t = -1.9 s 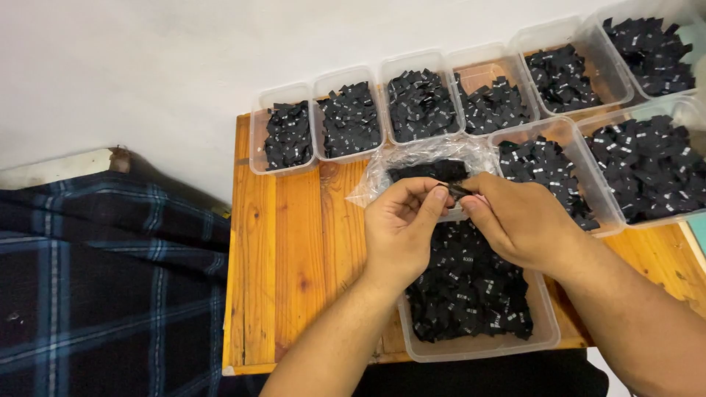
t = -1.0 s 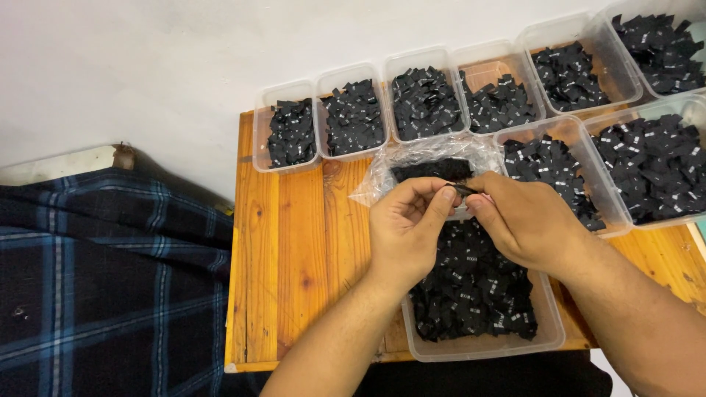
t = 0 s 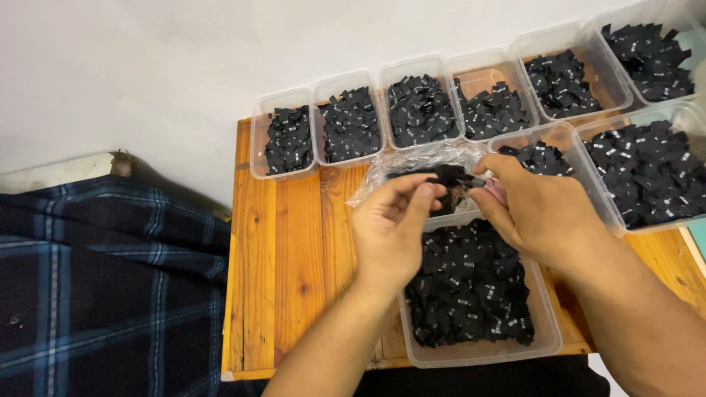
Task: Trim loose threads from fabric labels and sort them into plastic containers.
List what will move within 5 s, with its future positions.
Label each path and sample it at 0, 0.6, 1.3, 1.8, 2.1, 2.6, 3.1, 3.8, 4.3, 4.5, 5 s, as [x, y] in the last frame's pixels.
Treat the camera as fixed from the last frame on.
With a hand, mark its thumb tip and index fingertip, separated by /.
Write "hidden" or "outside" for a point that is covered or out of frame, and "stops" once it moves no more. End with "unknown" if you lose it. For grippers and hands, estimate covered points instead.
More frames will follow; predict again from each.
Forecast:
thread snips with pink-wrapped handle: [488, 185] [484, 190] [520, 189] [588, 156] [687, 127] [645, 128] [560, 172] [528, 203] [508, 206] [510, 198] [502, 192]
small black fabric label: [434, 181] [415, 172] [469, 208] [540, 164] hidden hidden hidden hidden hidden hidden hidden
small black fabric label: hidden hidden hidden hidden hidden hidden hidden [432, 230] [453, 217] [455, 214] [455, 204]
left hand: [431, 189]/[432, 177] [413, 184]/[412, 164] [450, 214]/[452, 184] [447, 215]/[451, 197] [452, 227]/[452, 207] [428, 224]/[449, 227] [417, 249]/[431, 241] [441, 233]/[447, 229] [449, 225]/[451, 218] [451, 230]/[451, 215] [455, 213]/[452, 204]
right hand: [477, 195]/[483, 172] [478, 198]/[461, 167] [479, 201]/[482, 205] [541, 168]/[543, 164] [643, 140]/[641, 145] [603, 132]/[603, 122] [519, 179]/[517, 172] [485, 218]/[476, 204] [465, 217]/[460, 212] [470, 206]/[468, 208] [463, 200]/[464, 205]

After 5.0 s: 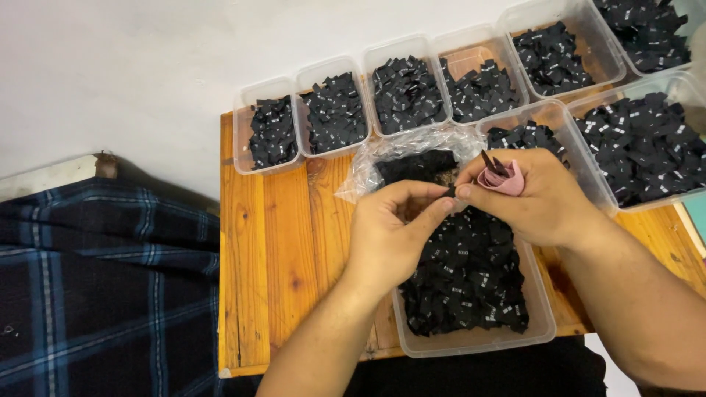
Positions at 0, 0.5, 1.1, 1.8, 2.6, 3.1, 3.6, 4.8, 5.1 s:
thread snips with pink-wrapped handle: [501, 178] [508, 173] [480, 185] [467, 193] [466, 196] [463, 197] [462, 198] [484, 178] [484, 179]
small black fabric label: [451, 193] [451, 190] [438, 183] [441, 186] [444, 189] [444, 190] [443, 190] [434, 183] [416, 182]
left hand: [451, 203]/[448, 193] [448, 201]/[445, 190] [439, 193]/[436, 181] [437, 194]/[438, 187] [440, 197]/[441, 192] [443, 196]/[441, 189] [442, 197]/[440, 190] [432, 191]/[433, 180] [405, 181]/[419, 172]
right hand: [460, 189]/[461, 193] [463, 185]/[461, 183] [480, 189]/[451, 187] [465, 201]/[456, 198] [463, 205]/[460, 203] [462, 197]/[458, 210] [462, 196]/[462, 214] [473, 188]/[474, 164] [472, 188]/[474, 174]

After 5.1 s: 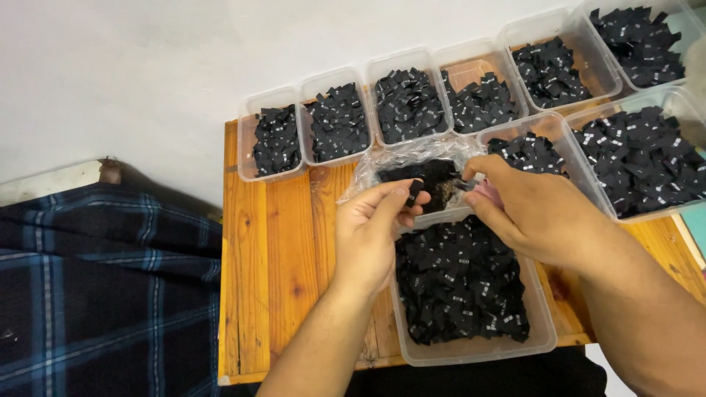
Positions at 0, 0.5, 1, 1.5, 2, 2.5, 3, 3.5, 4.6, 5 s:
thread snips with pink-wrapped handle: [481, 190] [488, 186] [497, 197] [495, 194] [497, 202] [489, 204] [502, 192] [497, 203] [498, 197] [497, 192]
small black fabric label: [415, 192] [422, 196] [449, 216] [448, 211] [448, 208] [442, 203] [446, 203] [452, 217] [456, 214] [457, 211]
left hand: [404, 191]/[418, 182] [398, 191]/[426, 186] [420, 209]/[452, 203] [456, 229]/[456, 200] [444, 214]/[443, 203] [446, 213]/[439, 197] [444, 210]/[441, 207] [452, 223]/[449, 217] [452, 219]/[451, 216] [458, 215]/[456, 212]
right hand: [470, 198]/[472, 184] [474, 195]/[472, 164] [460, 206]/[459, 193] [462, 201]/[462, 194] [463, 206]/[459, 192] [454, 211]/[450, 205] [459, 204]/[457, 195] [458, 212]/[457, 205] [459, 208]/[457, 205] [465, 207]/[465, 211]

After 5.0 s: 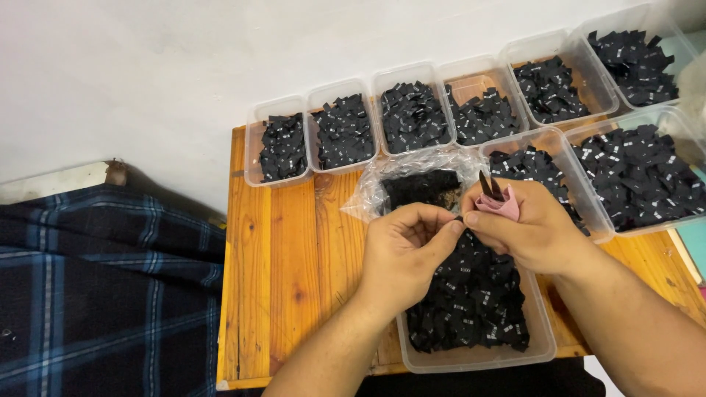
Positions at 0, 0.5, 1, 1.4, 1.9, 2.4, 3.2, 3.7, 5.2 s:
thread snips with pink-wrapped handle: [498, 201] [502, 199] [471, 217] [467, 221] [466, 222] [466, 222] [468, 221] [469, 219] [475, 213]
small black fabric label: [459, 218] [453, 212] [443, 209] [446, 213] [447, 216] [446, 216] [448, 215] stops
left hand: [459, 222]/[457, 220] [451, 220]/[449, 217] [441, 214]/[440, 211] [444, 216]/[442, 214] [447, 218]/[444, 216] [447, 220]/[444, 218] [448, 219]/[446, 220] [448, 221]/[447, 220] [445, 216]/[446, 214]
right hand: [466, 216]/[466, 219] [474, 215]/[467, 209] [468, 223]/[468, 235] [465, 223]/[458, 233] [463, 218]/[462, 237] [464, 221]/[463, 239] [465, 218]/[473, 240] [466, 214]/[474, 242] [476, 210]/[475, 235]

